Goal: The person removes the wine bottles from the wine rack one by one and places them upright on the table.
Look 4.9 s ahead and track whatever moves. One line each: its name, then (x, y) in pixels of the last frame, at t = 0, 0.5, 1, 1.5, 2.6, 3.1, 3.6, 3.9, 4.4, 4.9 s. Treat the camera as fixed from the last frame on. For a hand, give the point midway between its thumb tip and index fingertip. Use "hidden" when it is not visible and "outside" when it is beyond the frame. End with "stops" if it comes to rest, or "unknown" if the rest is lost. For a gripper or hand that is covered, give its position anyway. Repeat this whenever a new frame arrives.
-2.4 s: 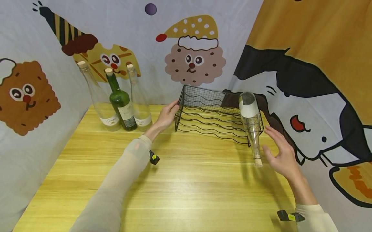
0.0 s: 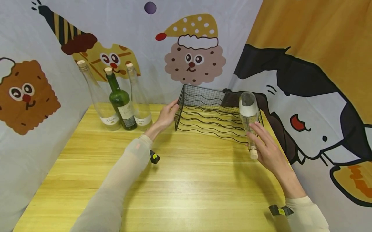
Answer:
clear corked glass bottle with white label: (250, 120) (250, 116) (251, 114) (252, 111) (255, 107) (254, 106) (246, 109) (243, 112) (235, 121) (221, 133)
right hand: (255, 137) (250, 132) (250, 126) (254, 121) (259, 108) (262, 107) (260, 111) (260, 114) (253, 119) (231, 125)

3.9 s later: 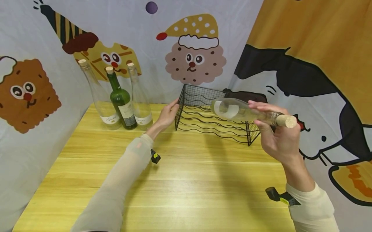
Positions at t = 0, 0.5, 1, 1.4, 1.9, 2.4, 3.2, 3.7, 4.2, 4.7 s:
clear corked glass bottle with white label: (243, 111) (235, 120) (221, 132) (214, 138) stops
right hand: (260, 114) (253, 118) (231, 124) (222, 126) (217, 126) (216, 123) (216, 120) (219, 118) (230, 120) (243, 114)

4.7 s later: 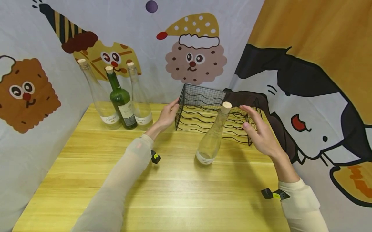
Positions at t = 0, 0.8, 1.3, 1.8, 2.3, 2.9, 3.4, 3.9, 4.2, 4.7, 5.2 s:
right hand: (244, 114) (265, 108) (267, 109) (266, 111) (265, 114) stops

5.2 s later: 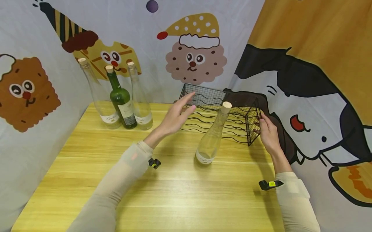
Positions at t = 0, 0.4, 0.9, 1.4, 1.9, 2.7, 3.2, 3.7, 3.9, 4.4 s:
clear corked glass bottle with white label: (212, 138) (212, 138) (212, 138) (212, 138) (212, 137) (209, 135) (197, 126) (180, 118) (174, 114) (163, 106)
left hand: (196, 98) (205, 104) (218, 112) (223, 115) (226, 117) (224, 114) (208, 104) (187, 93) (180, 89) (166, 80)

